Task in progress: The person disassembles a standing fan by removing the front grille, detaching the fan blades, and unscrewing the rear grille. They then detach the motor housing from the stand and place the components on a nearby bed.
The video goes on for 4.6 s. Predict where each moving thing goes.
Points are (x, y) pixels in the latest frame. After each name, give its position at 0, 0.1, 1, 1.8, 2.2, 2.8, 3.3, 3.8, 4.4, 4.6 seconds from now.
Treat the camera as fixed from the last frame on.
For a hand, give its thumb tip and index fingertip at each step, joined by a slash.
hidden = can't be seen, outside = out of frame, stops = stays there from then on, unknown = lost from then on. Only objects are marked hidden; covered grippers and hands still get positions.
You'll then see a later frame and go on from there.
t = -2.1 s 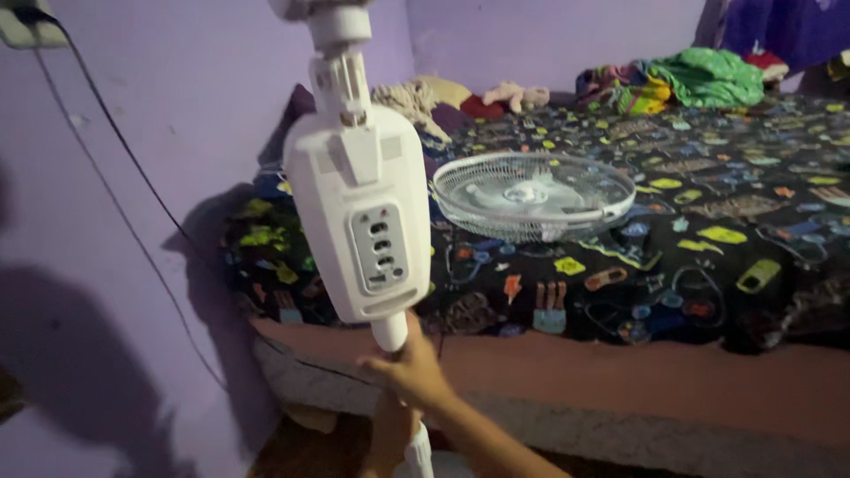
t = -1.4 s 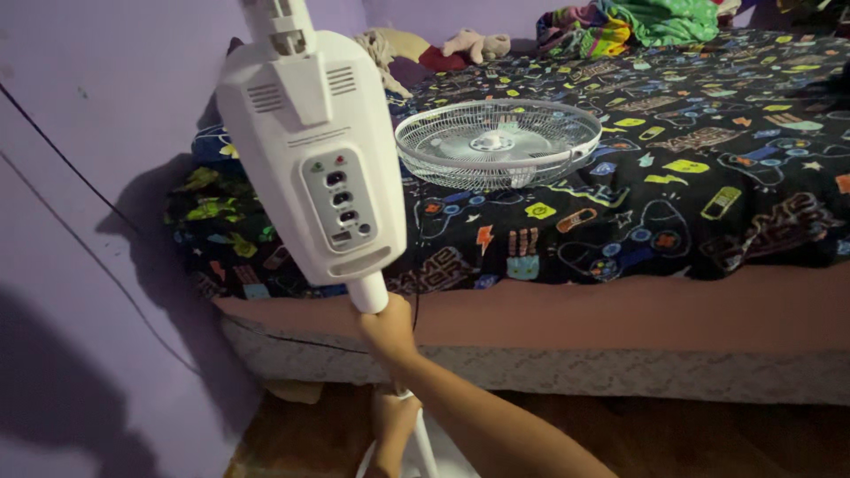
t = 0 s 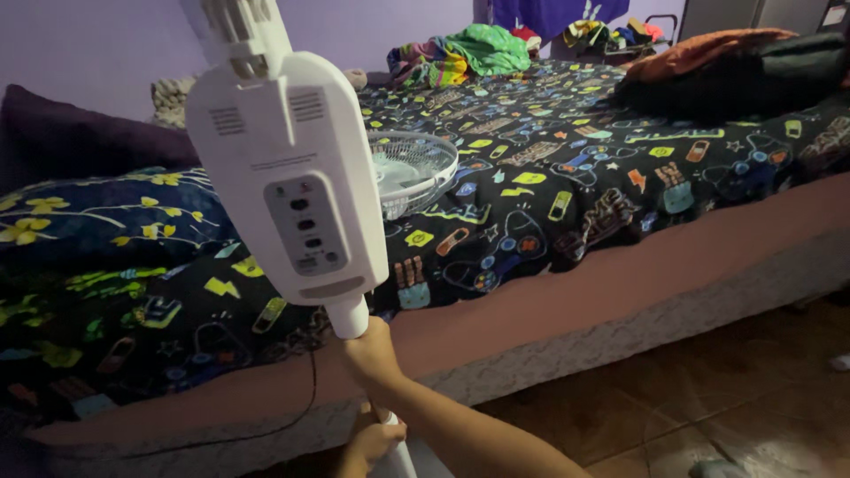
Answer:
white standing fan: (317, 260) (314, 261) (319, 260) (339, 245) (352, 236) (347, 248) (343, 248) (360, 250) (358, 258) (369, 253)
left hand: (403, 428)/(399, 418) (403, 429)/(401, 422) (408, 425)/(403, 418) (410, 420)/(400, 424) (401, 403)/(393, 401) (412, 404)/(398, 406) (421, 423)/(412, 412) (420, 429)/(413, 411) (418, 434)/(410, 431) (418, 424)/(412, 422)
right hand: (335, 332)/(336, 340) (333, 335)/(336, 343) (335, 344)/(340, 351) (343, 375)/(353, 377) (355, 363)/(366, 377) (348, 358)/(363, 379) (351, 374)/(365, 382) (354, 374)/(368, 384) (350, 387)/(367, 389) (347, 374)/(365, 384)

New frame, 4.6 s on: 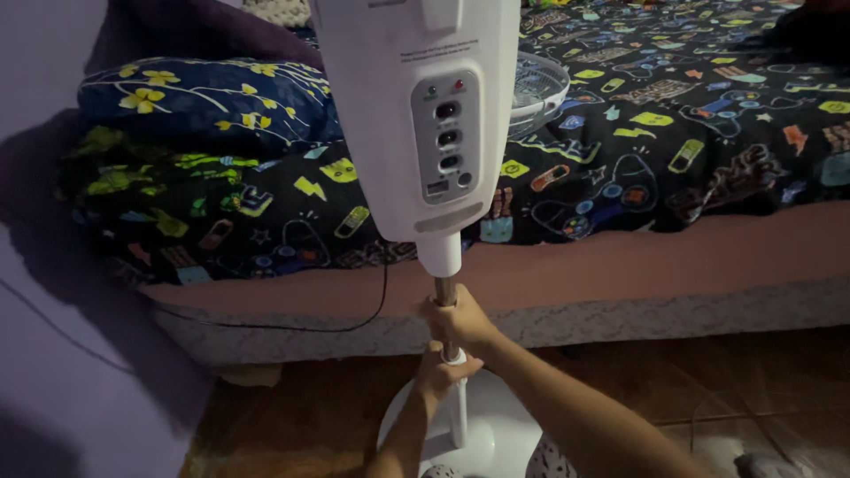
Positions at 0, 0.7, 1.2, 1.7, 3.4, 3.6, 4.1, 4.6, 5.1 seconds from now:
white standing fan: (450, 183) (444, 173) (434, 173) (449, 166) (425, 177) (424, 193) (440, 223) (435, 216) (435, 171)
left hand: (477, 365)/(471, 361) (469, 339)/(457, 336) (477, 360)/(467, 336) (476, 338)/(470, 341) (462, 346)/(460, 348) (430, 355)/(428, 338) (471, 358)/(460, 335) (471, 369)/(451, 348) (476, 375)/(456, 337)
right hand: (418, 307)/(436, 319) (424, 296)/(435, 314) (423, 303)/(437, 314) (430, 292)/(443, 311) (425, 301)/(438, 311) (424, 310)/(436, 315) (432, 317)/(440, 324) (431, 318)/(441, 325) (427, 297)/(440, 306)

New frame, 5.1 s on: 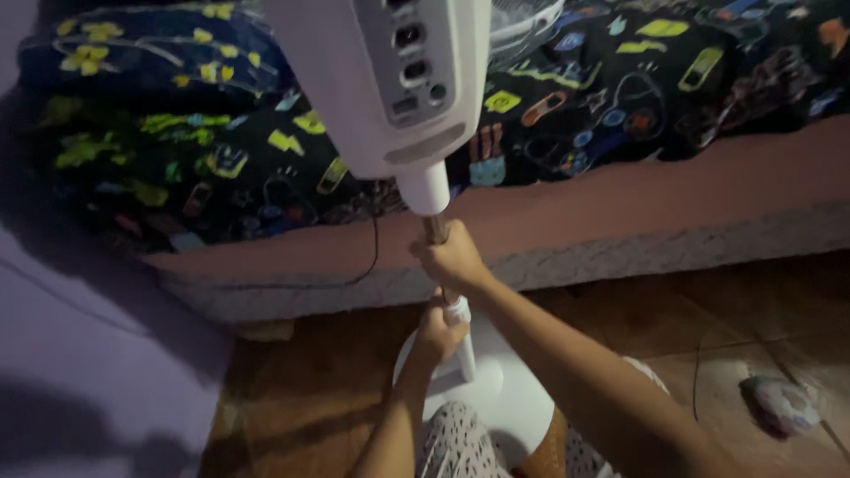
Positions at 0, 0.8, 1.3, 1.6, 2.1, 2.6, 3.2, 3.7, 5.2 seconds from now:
white standing fan: (420, 101) (435, 85) (436, 88) (440, 89) (439, 83) (442, 87) (440, 103) (449, 141) (447, 200)
left hand: (471, 319)/(451, 282) (477, 314)/(450, 280) (476, 325)/(438, 297) (473, 313)/(439, 290) (465, 322)/(458, 284) (471, 332)/(447, 305) (469, 294)/(460, 284) (467, 301)/(455, 275) (472, 289)/(455, 265)
right hand: (414, 243)/(428, 253) (414, 243)/(432, 253) (414, 242)/(434, 252) (415, 244)/(434, 255) (416, 245)/(436, 256) (417, 243)/(437, 253) (419, 244)/(437, 253) (425, 256)/(440, 268) (425, 282)/(426, 275)

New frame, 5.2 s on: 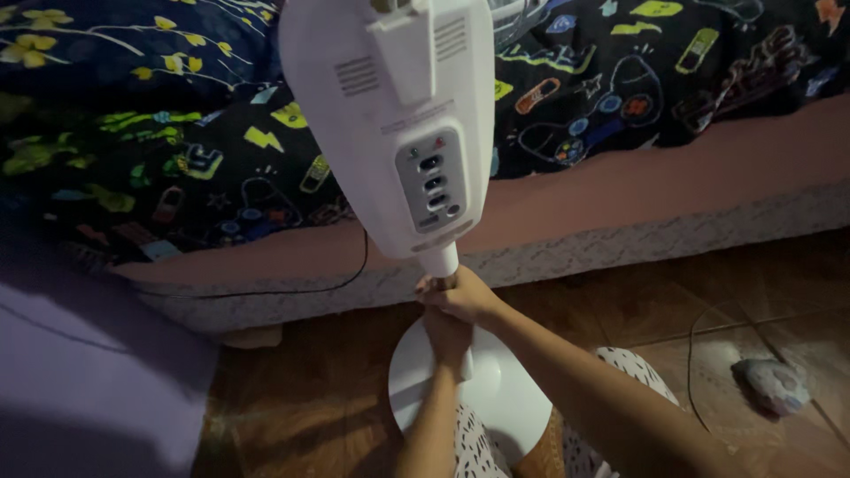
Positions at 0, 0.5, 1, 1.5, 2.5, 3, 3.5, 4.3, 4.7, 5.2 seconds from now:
white standing fan: (440, 215) (431, 212) (434, 215) (430, 212) (423, 216) (432, 196) (434, 176) (438, 177) (438, 150) (440, 109)
left hand: (468, 301)/(450, 275) (464, 305)/(448, 286) (478, 309)/(456, 277) (460, 329)/(455, 290) (447, 299)/(447, 283) (446, 318)/(424, 287) (474, 314)/(462, 291) (465, 314)/(465, 286) (473, 321)/(452, 285) (473, 323)/(463, 293)
right hand: (424, 300)/(424, 293) (424, 296)/(427, 295) (425, 293)/(421, 290) (425, 299)/(423, 297) (426, 295)/(418, 285) (420, 290)/(412, 280) (421, 288)/(414, 280) (424, 285)/(434, 283) (418, 266)/(418, 270) (406, 251)/(431, 264)

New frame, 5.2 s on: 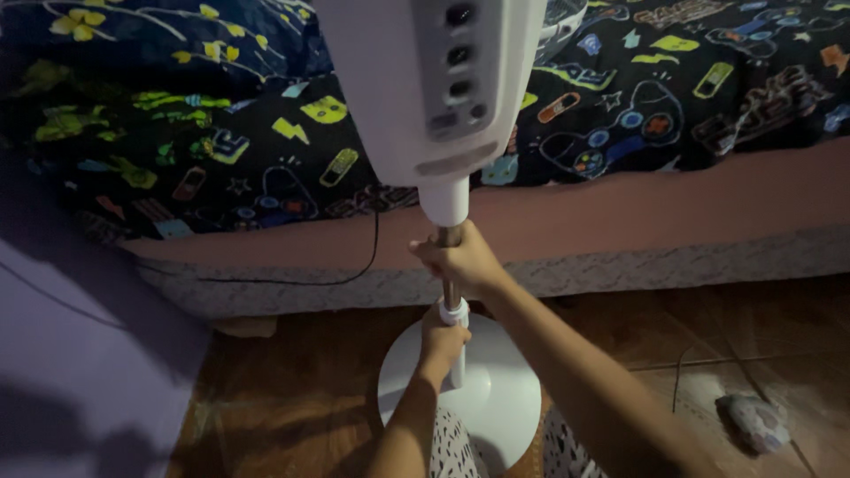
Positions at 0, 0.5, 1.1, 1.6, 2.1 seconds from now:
white standing fan: (460, 118) (475, 105) (479, 104) (469, 100) (453, 108)
left hand: (469, 335)/(462, 304) (492, 327)/(442, 308) (480, 313)/(452, 294) (471, 329)/(469, 309) (472, 325)/(469, 316)

